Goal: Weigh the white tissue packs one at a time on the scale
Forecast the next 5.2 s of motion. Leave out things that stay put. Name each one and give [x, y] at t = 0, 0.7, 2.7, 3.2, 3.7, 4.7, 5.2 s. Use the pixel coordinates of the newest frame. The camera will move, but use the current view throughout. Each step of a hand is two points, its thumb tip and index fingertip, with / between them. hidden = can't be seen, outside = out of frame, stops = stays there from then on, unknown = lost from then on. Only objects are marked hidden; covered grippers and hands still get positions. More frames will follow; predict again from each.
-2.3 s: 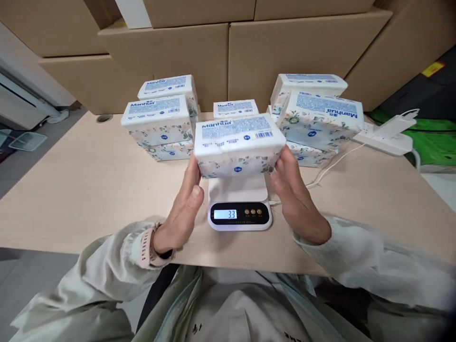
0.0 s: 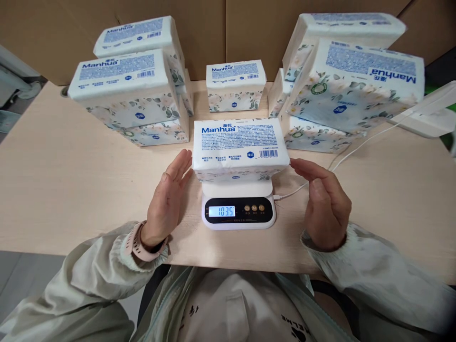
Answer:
white Manhua tissue pack: [239, 149] [239, 150] [137, 155] stops
white Manhua tissue pack: [235, 85] [235, 85] [231, 45] [237, 155] stops
left hand: [165, 169]/[191, 147] [172, 172]/[203, 145] [195, 58]/[211, 57] [198, 203]/[204, 162] [181, 182]/[182, 137] [173, 178]/[198, 143] [170, 181]/[188, 141]
right hand: [311, 181]/[296, 161] [284, 182]/[279, 146] [275, 59]/[268, 29] [278, 203]/[282, 157] [326, 184]/[325, 157] [344, 174]/[314, 160] [353, 176]/[312, 159]

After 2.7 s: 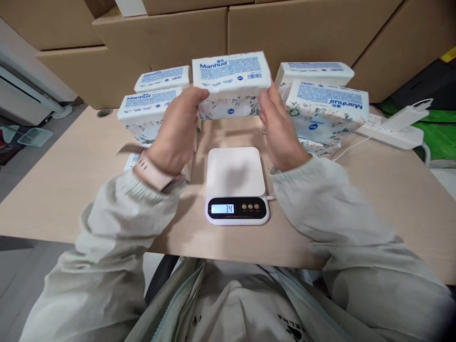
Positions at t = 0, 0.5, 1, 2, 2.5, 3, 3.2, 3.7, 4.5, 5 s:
white Manhua tissue pack: [231, 85] [236, 160] [236, 161] [236, 161] [236, 161] [236, 161] [236, 161] [235, 160] [233, 127] [232, 119]
left hand: [207, 95]/[217, 95] [204, 191]/[210, 163] [192, 178]/[194, 146] [187, 174]/[206, 150] [184, 177]/[198, 149] [205, 183]/[199, 150] [206, 188]/[192, 151] [214, 181]/[208, 135] [218, 136]/[217, 124] unknown
right hand: [260, 95]/[257, 76] [267, 196]/[269, 161] [305, 182]/[303, 161] [317, 174]/[297, 165] [324, 175]/[297, 164] [306, 180]/[289, 171] [303, 180]/[291, 171] [268, 184]/[281, 163] [249, 137]/[252, 118] [301, 154]/[294, 137]

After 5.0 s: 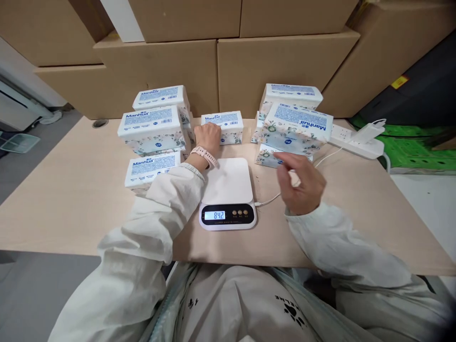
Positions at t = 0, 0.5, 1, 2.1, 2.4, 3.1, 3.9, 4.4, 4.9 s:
white Manhua tissue pack: [294, 128] [296, 129] [231, 164] [227, 169] [227, 169] [227, 169] [222, 129] [220, 104] [220, 104]
white Manhua tissue pack: [275, 157] [275, 157] [275, 157] [275, 157] [275, 157] [275, 157] [275, 157] [275, 157] [261, 139]
right hand: [279, 168]/[272, 155] [328, 148]/[319, 123] [259, 196]/[263, 160] [282, 179]/[275, 177] [282, 179]/[278, 175] [278, 181]/[268, 176] unknown

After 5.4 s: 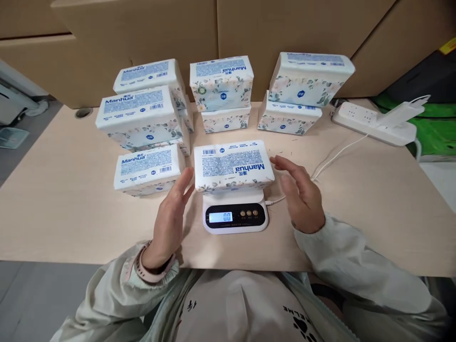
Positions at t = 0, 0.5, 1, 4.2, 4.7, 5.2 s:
white Manhua tissue pack: [233, 166] [125, 148] stops
white Manhua tissue pack: [310, 78] [310, 78] [310, 78] hidden [239, 156] [237, 166]
left hand: [178, 185]/[195, 169] [169, 183]/[196, 171] [168, 184]/[194, 173] unknown
right hand: [278, 177]/[272, 156] [306, 170]/[282, 169] [307, 174]/[284, 181] unknown

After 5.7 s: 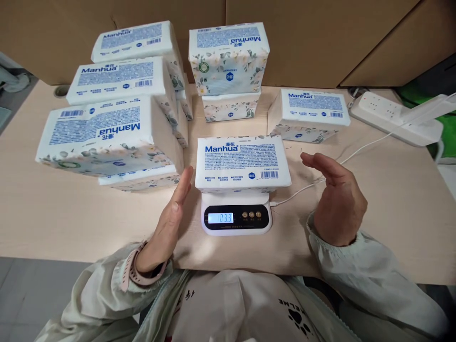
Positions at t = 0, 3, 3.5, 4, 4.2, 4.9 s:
white Manhua tissue pack: [242, 163] [326, 44] [237, 163] stops
left hand: [177, 200]/[191, 166] [281, 99]/[303, 40] [186, 216]/[192, 174] [164, 203]/[173, 164] [160, 205]/[174, 166] [159, 211]/[177, 169]
right hand: [340, 184]/[316, 158] [392, 157]/[374, 68] [270, 227]/[281, 172] [321, 197]/[317, 166] [334, 192]/[318, 167] [338, 189]/[319, 171]

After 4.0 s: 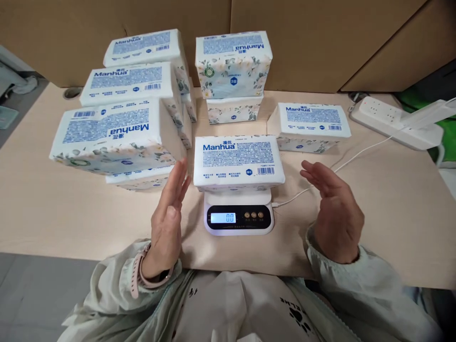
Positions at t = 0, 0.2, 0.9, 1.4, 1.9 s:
left hand: [170, 200]/[179, 162] [166, 202]/[180, 165] [165, 207]/[183, 168] [163, 206]/[183, 168] [167, 208]/[183, 171]
right hand: [323, 197]/[319, 166] [335, 192]/[320, 167] [339, 189]/[320, 172] [338, 191]/[315, 173] [318, 202]/[297, 179]

